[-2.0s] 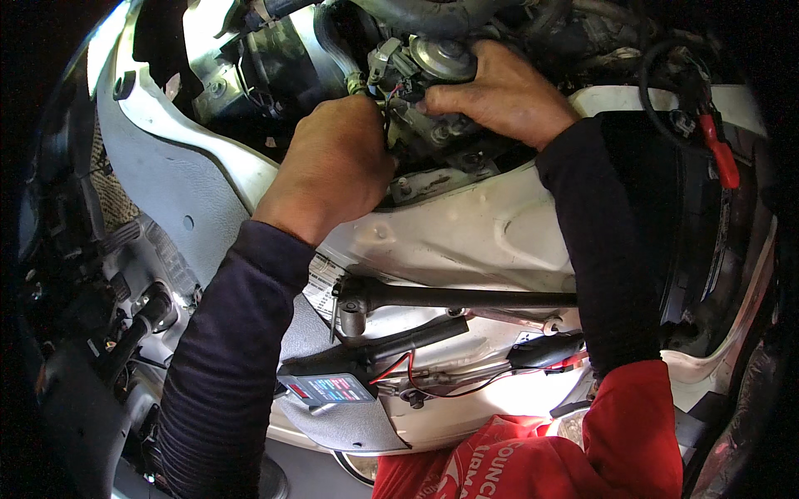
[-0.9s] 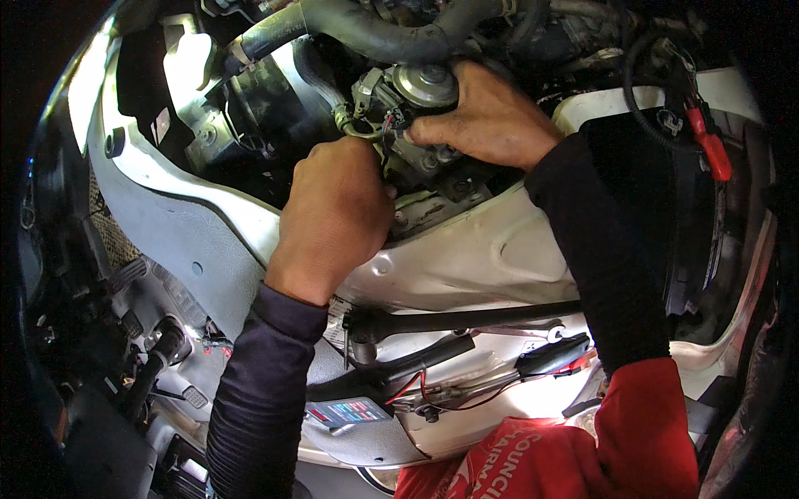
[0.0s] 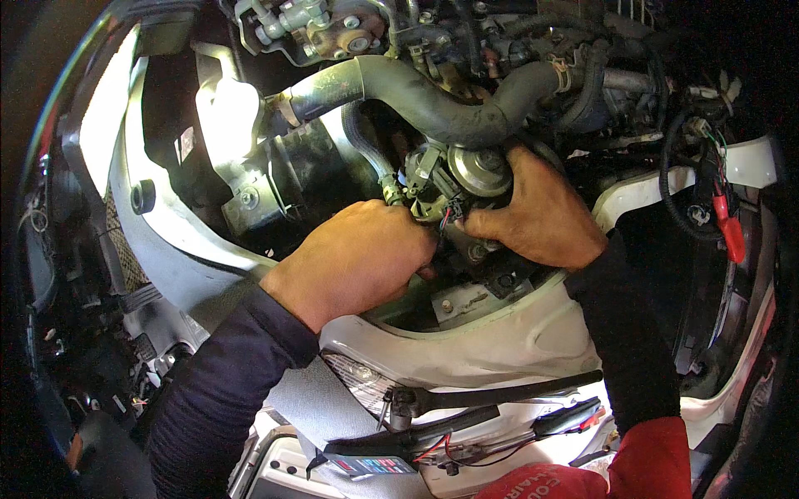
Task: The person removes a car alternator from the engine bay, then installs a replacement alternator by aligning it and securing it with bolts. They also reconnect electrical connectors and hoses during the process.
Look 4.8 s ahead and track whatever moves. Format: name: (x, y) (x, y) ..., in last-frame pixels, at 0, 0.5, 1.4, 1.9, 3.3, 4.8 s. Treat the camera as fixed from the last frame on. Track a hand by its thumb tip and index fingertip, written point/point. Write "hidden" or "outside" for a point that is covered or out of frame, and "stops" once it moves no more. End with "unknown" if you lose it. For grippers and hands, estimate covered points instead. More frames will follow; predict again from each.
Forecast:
metal valve assembly with round cap: (466, 190) (464, 192) (462, 192) (461, 187) (472, 220) (488, 221)
black electrical connector with colored wires: (454, 208) (459, 218) (451, 208) (441, 202) (467, 255) (467, 255)
left hand: (399, 276)/(403, 255) (413, 266)/(407, 263) (427, 275)/(404, 271) (432, 264)/(419, 249) (405, 309)/(394, 313) (443, 332)/(426, 304)
right hand: (479, 218)/(489, 161) (467, 216)/(493, 174) (467, 217)/(472, 155) (460, 219)/(478, 161) (484, 258)/(502, 172) (501, 265)/(510, 174)

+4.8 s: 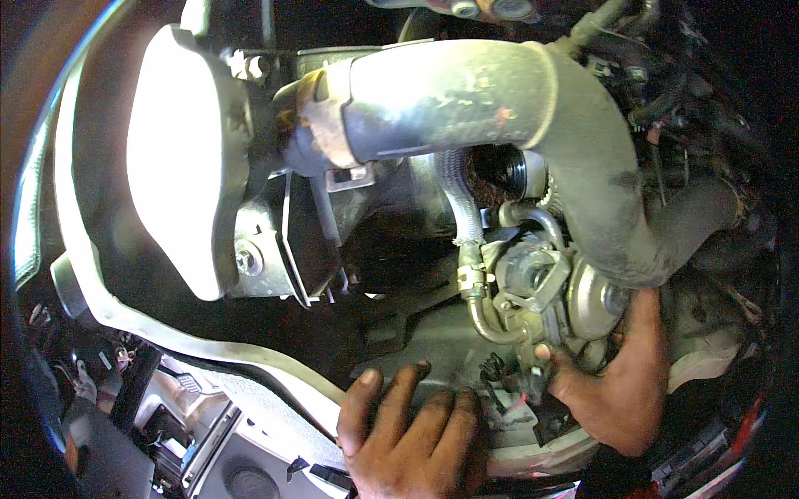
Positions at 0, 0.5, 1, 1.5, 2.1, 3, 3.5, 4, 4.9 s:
metal valve assembly with round cap: (568, 303) (591, 320) (566, 288) (545, 284) (554, 264) (560, 268) (563, 270) (576, 275) (586, 285)
black electrical connector with colored wires: (532, 384) (532, 384) (532, 384) (478, 335) (501, 299) (472, 289) (478, 302) hidden hidden
left hand: (479, 423)/(472, 391) (492, 419)/(496, 389) (480, 375)/(473, 354) (462, 370)/(454, 344) (509, 336)/(490, 288) (508, 330)/(454, 296) (501, 344)/(479, 314) (472, 366)/(463, 364) (487, 374)/(477, 376)
right hand: (559, 356)/(613, 260) (573, 370)/(625, 280) (565, 331)/(617, 231) (538, 332)/(600, 234) (554, 309)/(596, 232) (561, 304)/(602, 219) (565, 312)/(603, 230) (575, 314)/(616, 227) (577, 317)/(627, 227)

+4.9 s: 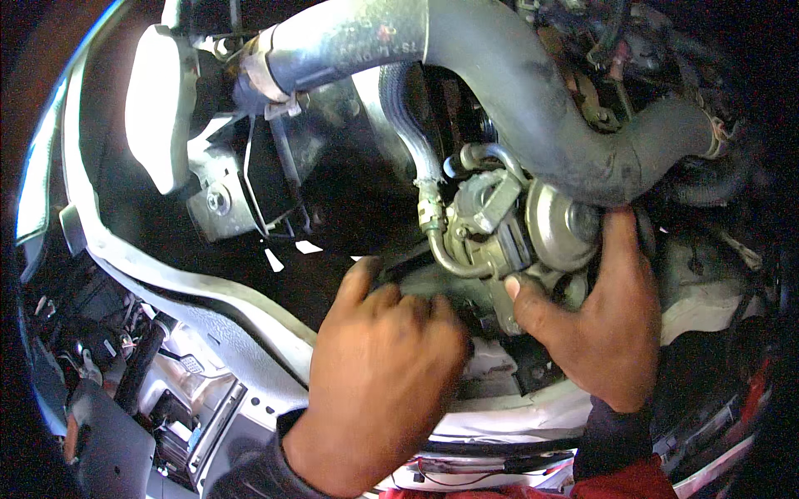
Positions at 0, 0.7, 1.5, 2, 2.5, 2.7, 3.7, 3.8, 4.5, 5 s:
metal valve assembly with round cap: (531, 241) (545, 283) (561, 243) (558, 197) (558, 217) (555, 216) (553, 221) (554, 221) (553, 224) (548, 218)
black electrical connector with colored wires: hidden (464, 346) (486, 308) (502, 277) hidden hidden (529, 306) (530, 312) (526, 304) (533, 283)
left hand: (425, 338)/(416, 340) (427, 402)/(430, 358) (470, 328)/(482, 280) (475, 272)/(459, 261) (537, 287)/(498, 279) (538, 282)/(506, 262) (541, 282)/(522, 271) (549, 280)/(529, 262) (539, 281)/(516, 254) (544, 275)/(518, 243)
right hand: (524, 277)/(576, 175) (539, 333)/(588, 233) (538, 283)/(568, 218) (549, 238)/(585, 176) (541, 262)/(599, 186) (533, 261)/(601, 181) (540, 276)/(598, 185) (539, 279)/(599, 188) (540, 275)/(599, 177) (551, 253)/(594, 187)

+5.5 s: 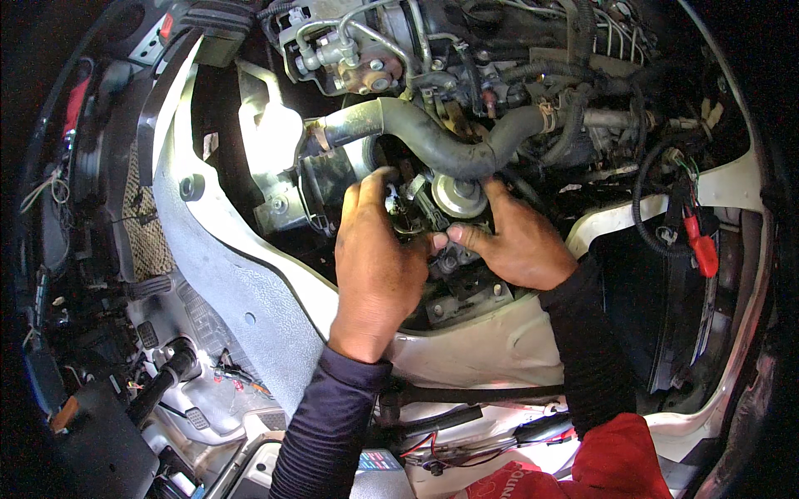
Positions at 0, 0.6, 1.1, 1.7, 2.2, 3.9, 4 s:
metal valve assembly with round cap: (451, 210) (450, 214) (457, 215) (448, 215) (457, 213) (450, 229) (450, 230)
black electrical connector with colored wires: (442, 230) (437, 222) (434, 216) (430, 231) hidden hidden hidden
left hand: (431, 236)/(399, 188) (425, 242)/(418, 181) (425, 235)/(416, 184) (379, 254)/(371, 254) (404, 246)/(412, 230) (434, 239)/(424, 199) (433, 239)/(423, 199)
right hand: (455, 228)/(479, 182) (453, 225)/(478, 188) (446, 223)/(482, 181) (447, 225)/(478, 188) (450, 220)/(484, 177) (496, 269)/(480, 200) (497, 268)/(480, 200)

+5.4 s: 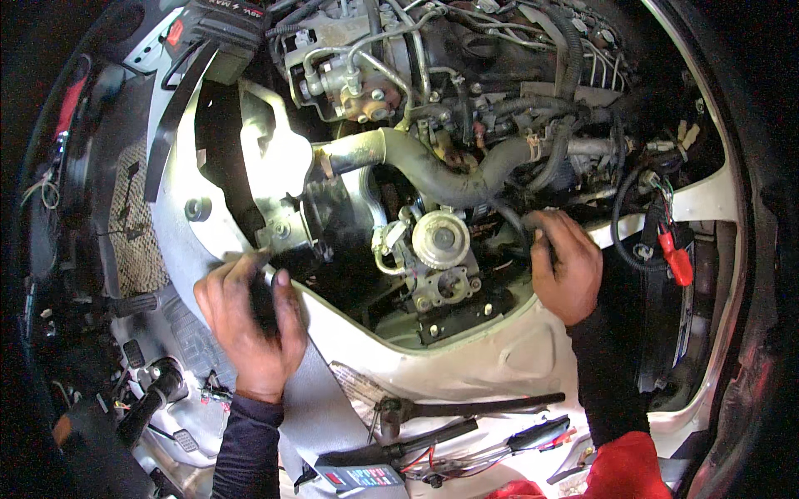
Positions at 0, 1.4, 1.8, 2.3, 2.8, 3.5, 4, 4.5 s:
left hand: (279, 278)/(257, 252) (227, 412)/(229, 408) (230, 395)/(232, 391) (522, 383)/(509, 351) unknown
right hand: (540, 241)/(534, 214) (530, 191)/(533, 163) (524, 206)/(526, 179) (521, 199)/(529, 173) (538, 177)/(547, 149) (528, 205)/(533, 172) (527, 214)/(533, 184) (537, 374)/(537, 358)

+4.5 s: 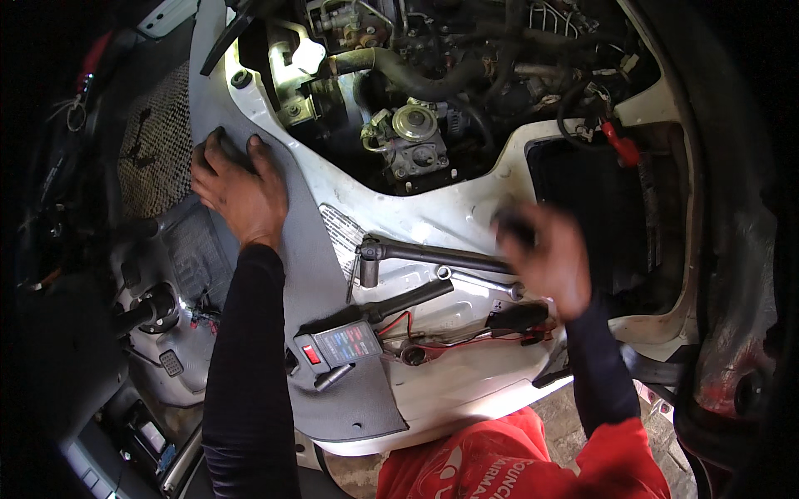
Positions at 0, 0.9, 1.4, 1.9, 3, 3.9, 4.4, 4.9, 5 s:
right hand: (501, 233)/(499, 218) (478, 342)/(479, 322) (505, 273)/(508, 258) (492, 242)/(498, 232) (504, 272)/(502, 258) (474, 317)/(469, 297) (335, 408)/(330, 390) (341, 405)/(341, 391) (343, 405)/(341, 391)

